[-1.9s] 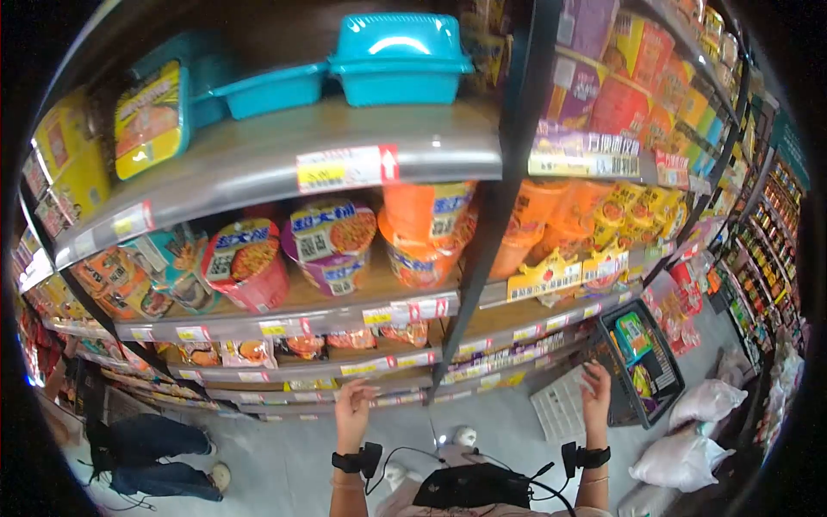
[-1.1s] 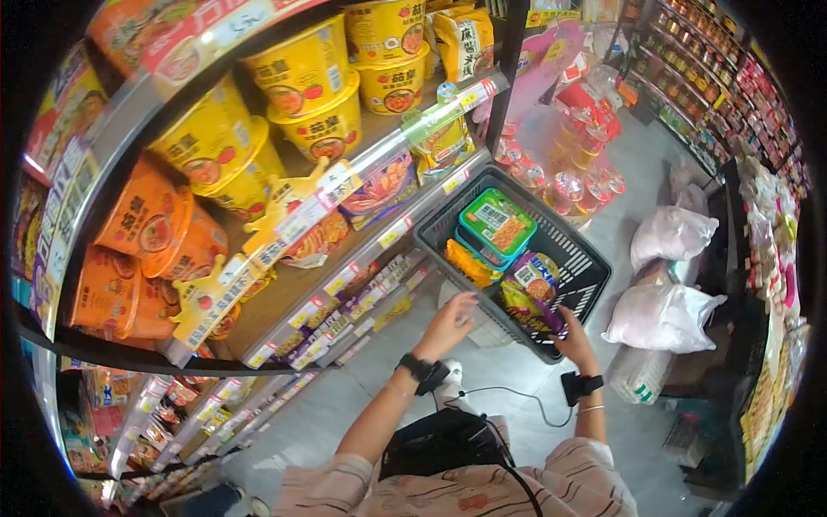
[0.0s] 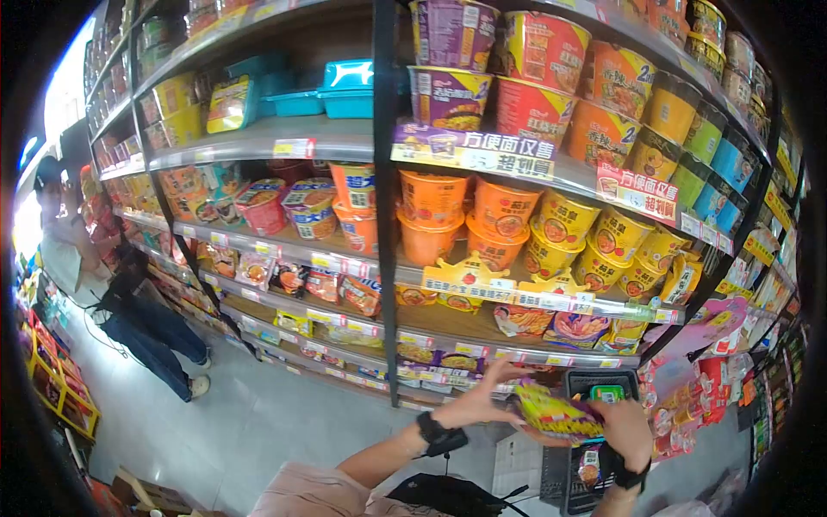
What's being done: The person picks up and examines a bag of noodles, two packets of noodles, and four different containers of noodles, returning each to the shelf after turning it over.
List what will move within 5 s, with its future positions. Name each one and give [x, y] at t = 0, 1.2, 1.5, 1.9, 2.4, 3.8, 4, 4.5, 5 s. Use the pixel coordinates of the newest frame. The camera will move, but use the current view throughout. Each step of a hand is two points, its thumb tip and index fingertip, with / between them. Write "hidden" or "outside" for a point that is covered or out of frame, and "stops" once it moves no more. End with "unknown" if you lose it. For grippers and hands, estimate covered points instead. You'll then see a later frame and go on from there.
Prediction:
purple and green noodle bag: [556, 414] [395, 310] [440, 311] [460, 318] [460, 330] [505, 359] [533, 338] [452, 317] [475, 362]
left hand: [518, 421]/[517, 354] [381, 403]/[367, 372] [410, 403]/[404, 376] [431, 405]/[426, 381] [433, 406]/[422, 395] [446, 408]/[447, 410] [462, 408]/[453, 380] [480, 412]/[480, 385] [449, 432]/[445, 396]
right hand: [602, 420]/[592, 409] [449, 396]/[457, 345] [460, 410]/[467, 376] [478, 409]/[485, 379] [479, 413]/[485, 381] [517, 427]/[517, 410] [524, 417]/[539, 395] [528, 433]/[555, 399] [512, 442]/[517, 409]

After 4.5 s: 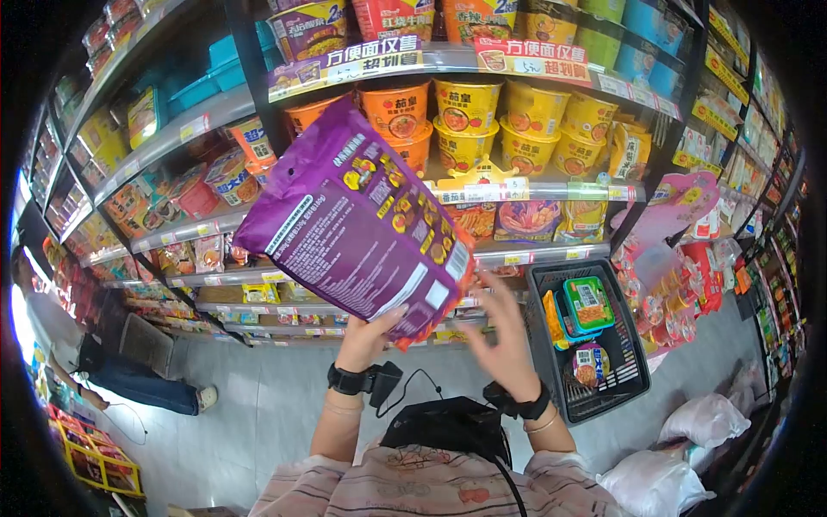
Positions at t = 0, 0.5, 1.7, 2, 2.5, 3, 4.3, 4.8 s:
purple and green noodle bag: [359, 226] [405, 270] [407, 308] [405, 310] [404, 321] [370, 333] [428, 236] [453, 311]
left hand: [399, 313]/[394, 284] [383, 345]/[375, 309] [394, 380]/[392, 347] [390, 381]/[389, 344] [387, 389]/[391, 359] [355, 399]/[358, 372] [396, 322]/[386, 283] [414, 346]/[425, 335]
right hand: [462, 329]/[473, 282] [457, 345]/[456, 307] [471, 248]/[458, 248] [465, 238]/[447, 253] [454, 256]/[439, 259] [396, 272]/[384, 275] [374, 325]/[399, 280] [457, 347]/[455, 326]

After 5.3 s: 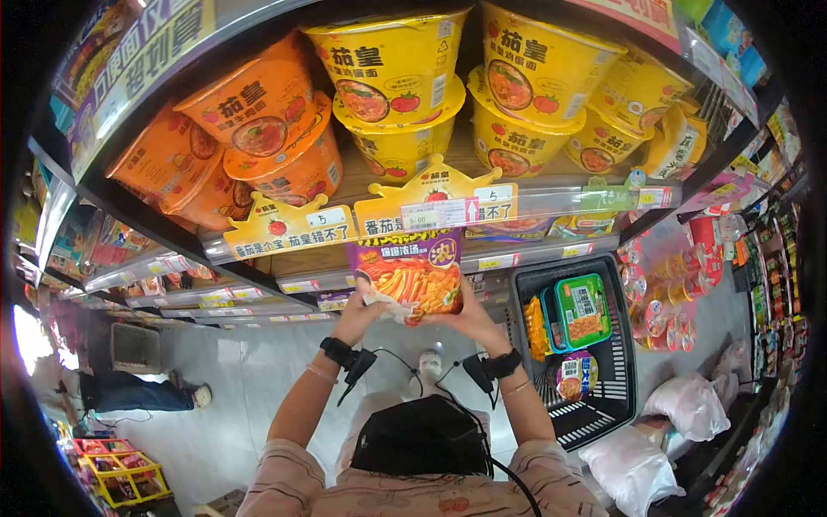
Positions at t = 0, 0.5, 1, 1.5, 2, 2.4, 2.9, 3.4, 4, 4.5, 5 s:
purple and green noodle bag: [408, 269] [420, 251] [417, 248] [417, 246] [419, 245] [423, 234] stops
orange noodle packet: [536, 327] [536, 327] [536, 327] [536, 327] [536, 327] [536, 327] [535, 328] [518, 330] [503, 343] [353, 369] [330, 375]
left hand: [389, 306]/[388, 291] [395, 252]/[390, 237] [408, 258]/[402, 243] [392, 261]/[380, 254] [407, 242]/[394, 233] [359, 308]/[359, 296] [546, 322]/[555, 315] [542, 316]/[543, 311] [497, 385]/[501, 337] [317, 473]/[289, 418] [288, 466]/[265, 421]
right hand: [430, 317]/[447, 269] [451, 243]/[452, 233] [434, 251]/[452, 225] [447, 253]/[459, 222] [448, 238]/[473, 214] [519, 390]/[508, 397] [556, 369]/[564, 355] [537, 355]/[540, 348] [604, 350]/[583, 337] [353, 461]/[353, 412] [319, 466]/[314, 419]

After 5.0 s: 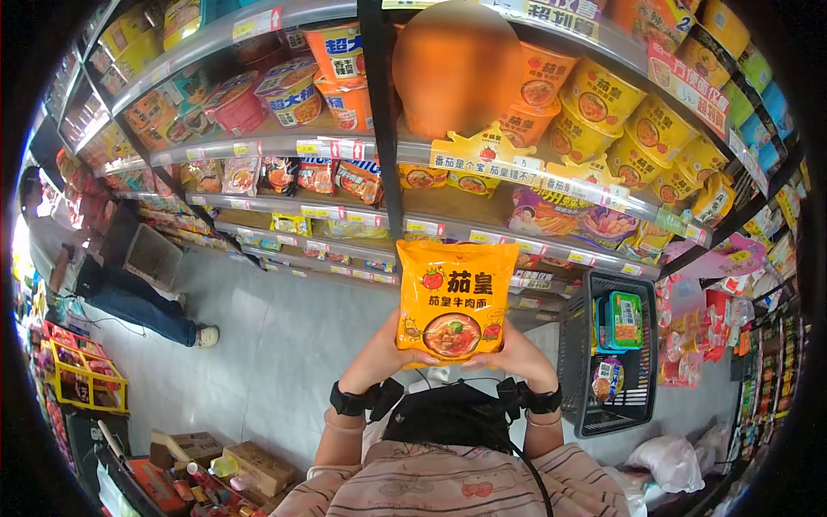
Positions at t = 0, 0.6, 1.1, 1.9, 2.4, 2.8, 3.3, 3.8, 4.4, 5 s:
orange noodle packet: [454, 300] [461, 285] [455, 286] [442, 249] [441, 255] [432, 226] [386, 221] [424, 246] [433, 231] [412, 231]
left hand: [434, 358]/[425, 305] [456, 320]/[445, 277] [455, 321]/[445, 274] [397, 247]/[405, 239] [389, 252]/[395, 247] [412, 278]/[405, 224] [360, 249]/[370, 222] [385, 243]/[380, 211] [395, 258]/[345, 189] [391, 257]/[380, 212]
right hand: [468, 360]/[474, 313] [489, 322]/[484, 292] [489, 322]/[482, 288] [455, 296]/[463, 252] [449, 289]/[463, 250] [434, 273]/[447, 222] [457, 257]/[490, 201] [447, 286]/[457, 239] [461, 265]/[465, 225] [447, 273]/[475, 202]

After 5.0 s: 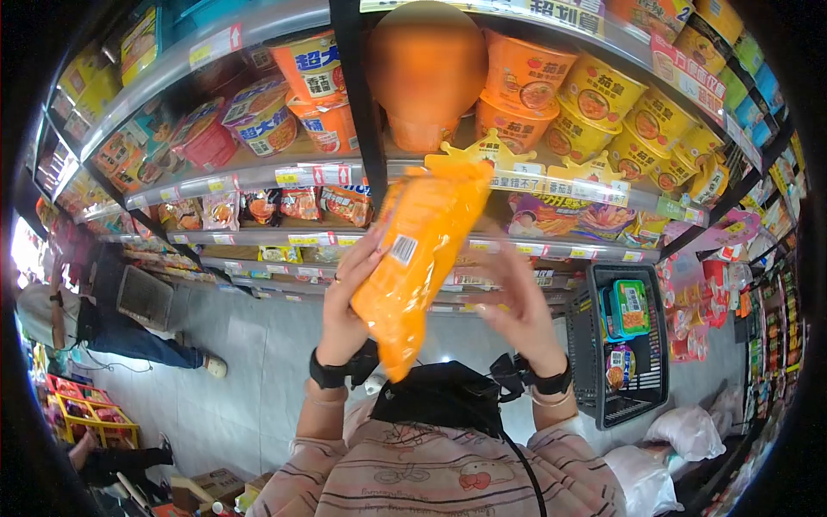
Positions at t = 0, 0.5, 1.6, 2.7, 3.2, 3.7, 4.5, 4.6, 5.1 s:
orange noodle packet: [416, 258] [444, 261] [436, 290] [439, 311] [403, 324] [407, 284] [409, 236] [409, 231] [410, 208]
left hand: [404, 301]/[388, 258] [399, 292]/[373, 232] [398, 282]/[405, 268] [410, 310]/[403, 284] [399, 344]/[407, 298] [385, 281]/[399, 266] [368, 204]/[364, 215] [371, 206]/[364, 215] [357, 208]/[359, 205]
right hand: [472, 317]/[493, 232] [496, 255]/[485, 230] [476, 285]/[469, 268] [475, 296]/[466, 298] [406, 307]/[417, 310] [418, 297]/[427, 276] [423, 219]/[428, 220] [420, 220]/[426, 218] [440, 228]/[451, 213]

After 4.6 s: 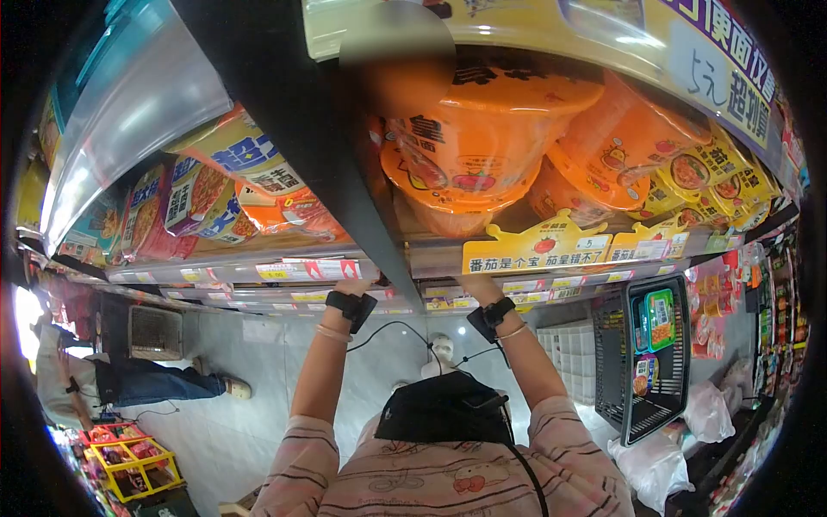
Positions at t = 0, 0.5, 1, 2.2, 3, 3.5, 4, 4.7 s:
orange noodle packet: [438, 300] [434, 262] stops
yellow noodle packet: hidden hidden hidden [623, 334] [675, 360] [559, 456] [476, 488] [533, 460]
left hand: [385, 266]/[377, 270] [369, 276]/[371, 268] [419, 377]/[425, 371] [609, 321]/[605, 320] [657, 370]/[666, 319] [535, 478]/[530, 436] outside/[440, 489] [512, 501]/[495, 458]
right hand: [445, 270]/[451, 263] [475, 295]/[487, 272] [566, 446]/[572, 433] [628, 352]/[641, 341] [686, 388]/[686, 374] [620, 433]/[610, 429] [509, 507]/[509, 465] [551, 488]/[555, 447]

